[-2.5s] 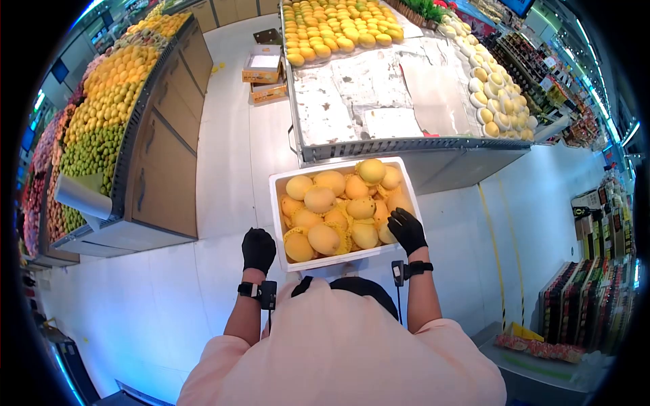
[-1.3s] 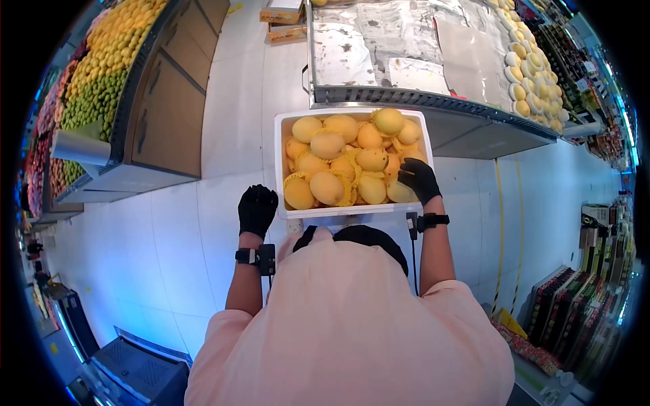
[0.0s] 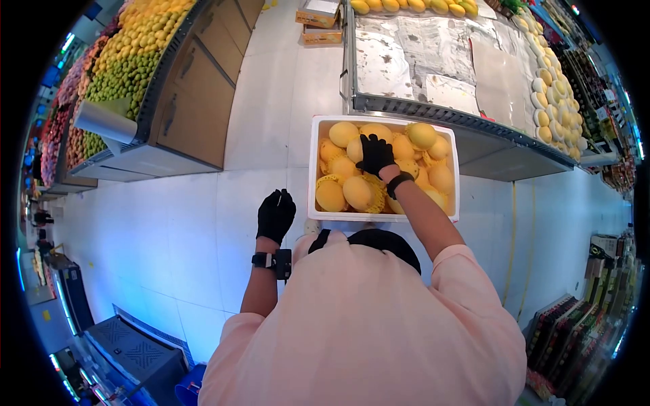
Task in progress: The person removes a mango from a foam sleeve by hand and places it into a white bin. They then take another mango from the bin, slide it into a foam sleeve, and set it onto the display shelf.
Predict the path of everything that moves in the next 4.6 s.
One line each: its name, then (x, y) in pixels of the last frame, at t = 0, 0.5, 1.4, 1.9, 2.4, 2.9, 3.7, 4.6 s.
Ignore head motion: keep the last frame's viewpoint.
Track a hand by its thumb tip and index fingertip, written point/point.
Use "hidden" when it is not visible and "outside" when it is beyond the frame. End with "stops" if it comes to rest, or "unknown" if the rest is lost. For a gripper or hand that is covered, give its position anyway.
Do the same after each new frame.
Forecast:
large yellow-orange mango: (357, 150) (367, 146) (404, 148) (373, 143) (376, 142) (413, 158) (435, 189) (399, 167)
left hand: (287, 196)/(286, 198) (288, 189)/(288, 192) (378, 161)/(386, 146) (395, 181)/(389, 150) (386, 163)/(387, 145) (402, 177)/(399, 134) (345, 154)/(359, 149) (358, 150)/(356, 148)
right hand: (360, 165)/(363, 138) (362, 158)/(369, 139) (395, 162)/(418, 139) (417, 168)/(417, 154) (407, 164)/(408, 148) (410, 172)/(419, 149) (405, 195)/(432, 181) (383, 173)/(384, 161)

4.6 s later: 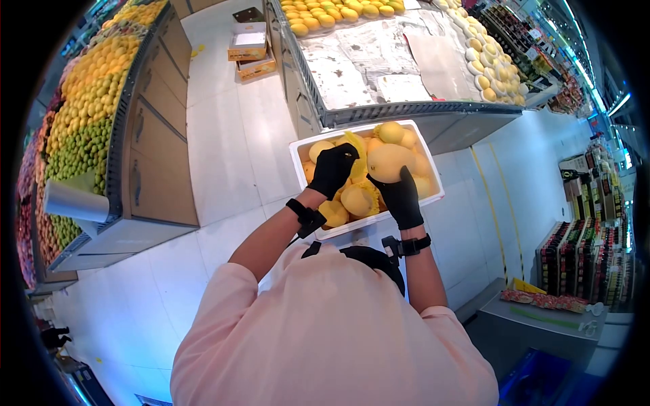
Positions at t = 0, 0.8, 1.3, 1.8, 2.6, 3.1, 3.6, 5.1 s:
large yellow-orange mango: (391, 163) (379, 169) (378, 168) (389, 166) (392, 176) (397, 188) (383, 189) (188, 119)
yellow foam net sleeve: (355, 155) (350, 152) (349, 152) (364, 157) (369, 176) (378, 179) (362, 180) (182, 118)
left hand: (355, 158)/(353, 157) (357, 176)/(356, 162) (339, 173)/(346, 155) (362, 188)/(367, 161) (362, 170)/(364, 163) (388, 189)/(372, 153) (358, 181)/(348, 161) (174, 123)/(179, 112)
right hand: (388, 170)/(382, 161) (366, 180)/(374, 166) (391, 173)/(383, 158) (376, 175)/(391, 160) (392, 188)/(396, 169) (400, 201)/(407, 172) (384, 202)/(388, 175) (193, 117)/(201, 104)

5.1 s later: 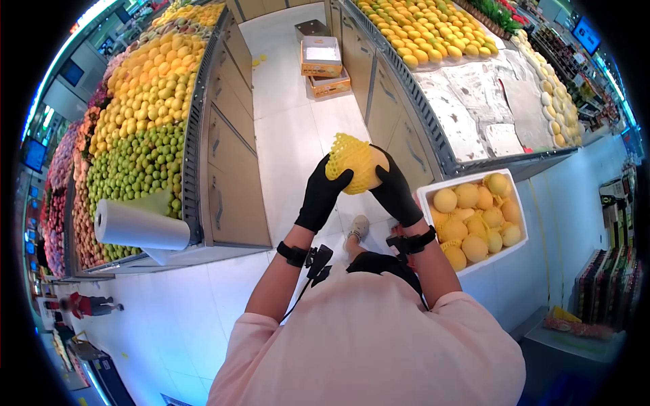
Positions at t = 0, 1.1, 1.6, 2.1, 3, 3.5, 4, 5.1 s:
large yellow-orange mango: (363, 167) (436, 110) (451, 115) (432, 84) (407, 42) (403, 35) (413, 38) (437, 71)
yellow foam net sleeve: (352, 163) (428, 106) (443, 111) (423, 83) (402, 46) (398, 40) (410, 44) (436, 73)
left hand: (349, 171)/(341, 152) (434, 94)/(434, 94) (441, 95)/(443, 93) (428, 67)/(431, 72) (398, 33)/(409, 39) (393, 28)/(403, 34) (401, 33)/(414, 44) (430, 78)/(441, 66)
right hand: (376, 169)/(371, 149) (442, 112)/(448, 106) (460, 115)/(462, 113) (439, 80)/(438, 81) (419, 46)/(424, 50) (410, 47)/(417, 44) (417, 46)/(427, 42) (430, 77)/(446, 69)

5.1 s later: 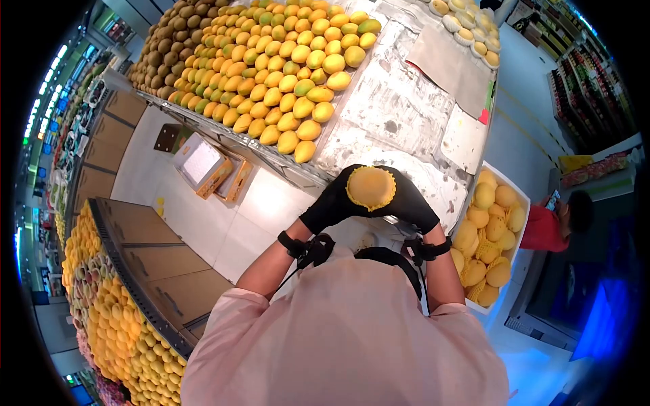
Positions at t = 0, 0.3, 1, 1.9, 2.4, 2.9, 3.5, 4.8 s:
large yellow-orange mango: (370, 187) (376, 187) (345, 152) (312, 150) (312, 153) (316, 152) (319, 156) (324, 157)
yellow foam net sleeve: (372, 193) (377, 193) (337, 157) (311, 157) (311, 162) (316, 161) (324, 162) (329, 164)
left hand: (373, 210)/(367, 168) (377, 210)/(372, 173) (327, 164)/(329, 125) (308, 163)/(313, 138) (315, 165)/(323, 139) (319, 164)/(327, 143) (319, 156)/(330, 146) (321, 165)/(328, 149)
right hand: (371, 211)/(375, 167) (380, 213)/(385, 175) (347, 172)/(362, 142) (325, 176)/(338, 140) (321, 173)/(332, 145) (320, 175)/(338, 142) (324, 175)/(339, 146) (328, 177)/(349, 149)

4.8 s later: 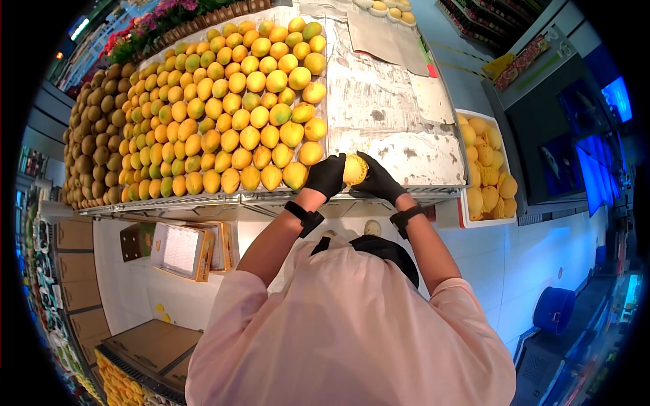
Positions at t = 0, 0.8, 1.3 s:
left hand: (345, 179)/(344, 161) (322, 134)/(323, 146) (383, 157)/(373, 168)
right hand: (353, 187)/(358, 152) (416, 182)/(419, 193) (460, 219)/(458, 221)

